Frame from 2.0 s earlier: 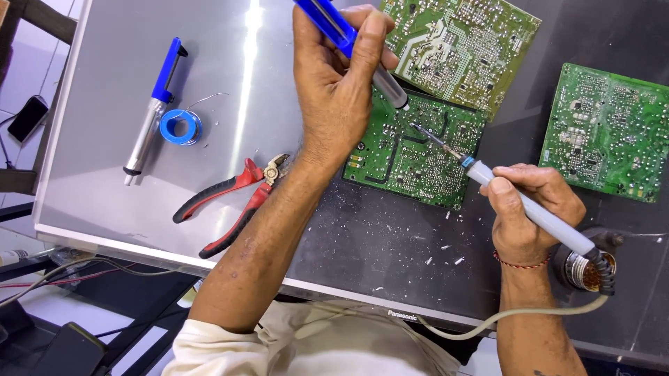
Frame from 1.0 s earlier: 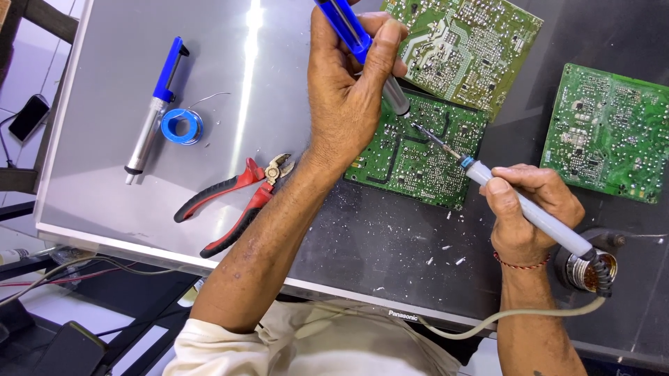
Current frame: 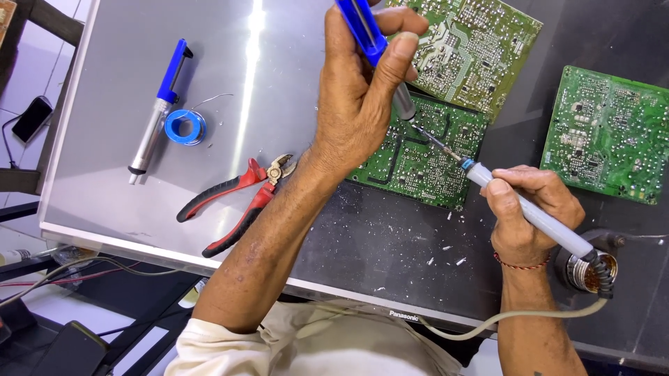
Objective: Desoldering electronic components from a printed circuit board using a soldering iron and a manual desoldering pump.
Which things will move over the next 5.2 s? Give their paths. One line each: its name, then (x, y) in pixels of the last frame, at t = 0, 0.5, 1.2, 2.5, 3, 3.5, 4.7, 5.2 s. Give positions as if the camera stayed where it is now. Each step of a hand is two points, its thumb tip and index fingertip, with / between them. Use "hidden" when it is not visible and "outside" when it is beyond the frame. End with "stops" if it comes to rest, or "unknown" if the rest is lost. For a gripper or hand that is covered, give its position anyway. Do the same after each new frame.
blue and silver desoldering pump: (379, 54) (369, 51) (383, 89) (379, 54) (382, 57) (347, 41) (361, 70) (372, 81)
left hand: (404, 41)/(388, 4) (392, 30)/(377, 15) (355, 15)/(398, 88) (406, 48)/(379, 17) (407, 51)/(386, 21) (350, 15)/outside (318, 14)/(380, 48) (366, 44)/outside

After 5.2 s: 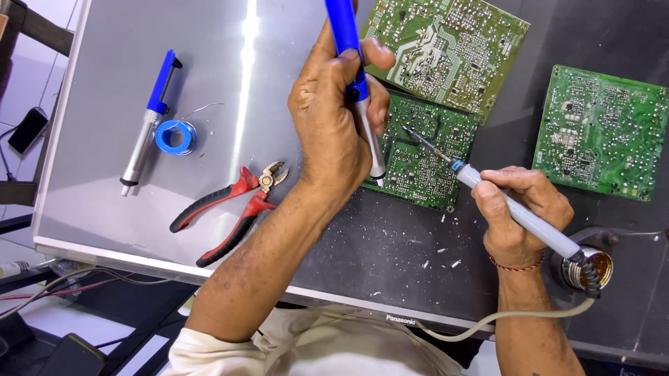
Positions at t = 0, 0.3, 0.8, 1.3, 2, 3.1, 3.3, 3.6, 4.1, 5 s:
blue and silver desoldering pump: (359, 90) (338, 55) (369, 63) (377, 68) (342, 55) (334, 76) (342, 110) (338, 131) (354, 41) (374, 50)
grey-handled soldering iron: (508, 206) (508, 206) (509, 207) (510, 206) (511, 207) (530, 193) (532, 190) (530, 200) (529, 215) (520, 206)
left hand: (349, 53)/(351, 4) (348, 28)/(337, 1) (393, 57)/(371, 24) (404, 65)/(381, 26) (354, 34)/(334, 22) (355, 52)/(341, 44) (370, 109)/(347, 88) (369, 140)/(345, 118) outside/(372, 1) (402, 32)/outside
right hand: (488, 183)/(490, 175) (488, 184)/(490, 176) (490, 184)/(494, 178) (489, 185)/(492, 177) (491, 184)/(494, 177) (524, 179)/(528, 163) (523, 174)/(520, 160) (511, 175)/(511, 165) (508, 187)/(507, 186) (505, 183)/(507, 178)

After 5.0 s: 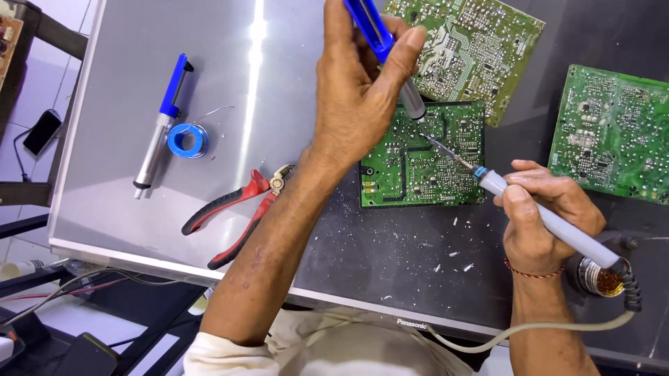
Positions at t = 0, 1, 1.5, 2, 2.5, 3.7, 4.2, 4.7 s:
blue and silver desoldering pump: (388, 54) (359, 57) (368, 62) (394, 88) (381, 89) (375, 78) (382, 82) (388, 87)
left hand: (417, 36)/outside (376, 37)/(341, 11) (389, 46)/(359, 21) (367, 19)/(398, 90) (379, 52)/outside (398, 58)/(368, 30) (408, 65)/(370, 22) (411, 72)/(377, 27)
right hand: (519, 187)/(521, 182) (507, 190)/(510, 189) (504, 192)/(507, 191) (504, 195)/(506, 190) (507, 194)/(508, 191) (509, 191)/(513, 186) stops

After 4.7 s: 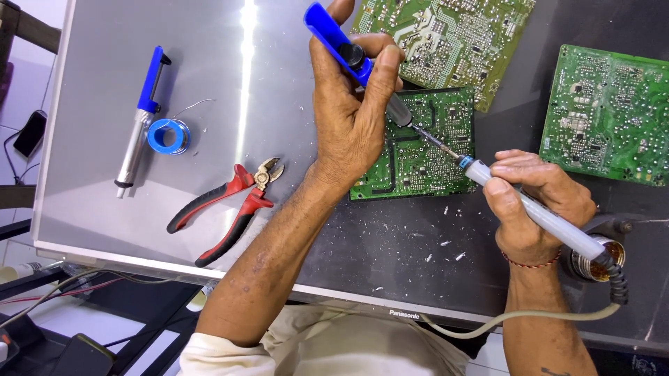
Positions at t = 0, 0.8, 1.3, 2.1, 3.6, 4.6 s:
blue and silver desoldering pump: (365, 73) (335, 64) (314, 59) (325, 52) (336, 56) (328, 46)
grey-handled soldering iron: (522, 202) (532, 202) (516, 201) (499, 199) (500, 199) (502, 193)
left hand: (387, 56)/(350, 9) (350, 41)/outside (330, 29)/(311, 27) (343, 28)/(321, 17) (362, 38)/outside (338, 26)/outside
right hand: (498, 178)/(501, 173) (514, 175)/(521, 170) (493, 178)/(501, 172) (474, 177)/(482, 172) (473, 176)/(480, 169) (478, 172)/(486, 164)

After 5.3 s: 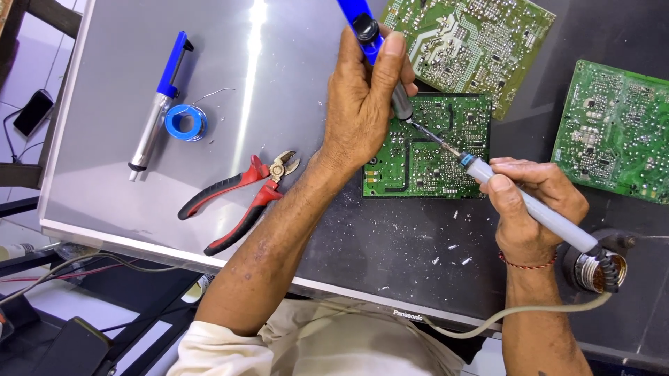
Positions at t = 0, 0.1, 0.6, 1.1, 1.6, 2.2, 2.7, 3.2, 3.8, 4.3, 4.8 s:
blue and silver desoldering pump: (375, 54) (374, 54) (333, 42) (357, 50) (336, 23) (331, 35) (373, 35) (387, 47) (381, 51) (379, 53) (351, 42)
left hand: (396, 46)/(394, 42) (393, 46)/(394, 43) (325, 23)/(345, 25) (365, 32)/(370, 26) outside outside/(324, 3) (393, 21)/outside (413, 43)/(392, 6) (408, 44)/(383, 15) (400, 43)/(380, 17) (363, 25)/(343, 7)
right hand: (499, 176)/(506, 170) (500, 177)/(507, 170) (516, 177)/(521, 170) (494, 176)/(503, 170) (497, 175)/(502, 169) (497, 177)/(501, 168) (496, 177)/(501, 170) (497, 176)/(503, 169) (499, 177)/(505, 170) (498, 177)/(504, 170) (503, 179)/(510, 172)

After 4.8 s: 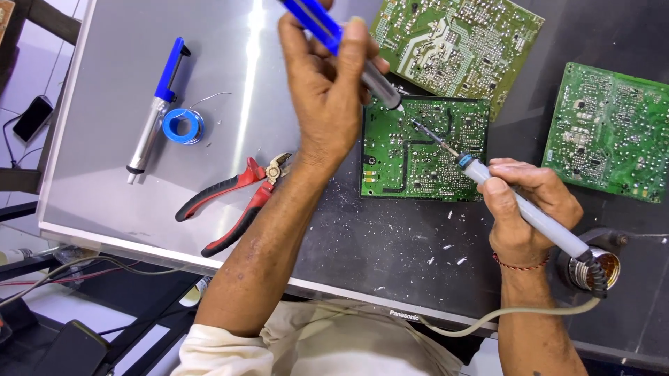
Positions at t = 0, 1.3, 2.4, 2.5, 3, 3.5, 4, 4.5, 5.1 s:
blue and silver desoldering pump: (343, 47) (349, 79) (358, 66) (356, 49) (364, 40) (369, 55) (375, 57) (334, 46) (357, 57)
left hand: (354, 30)/(335, 13) (310, 15)/(390, 18) (344, 31)/outside (345, 10)/outside (384, 28)/outside (393, 47)/(366, 5) (399, 50)/(374, 14) (342, 19)/(318, 10) (372, 42)/(345, 12)

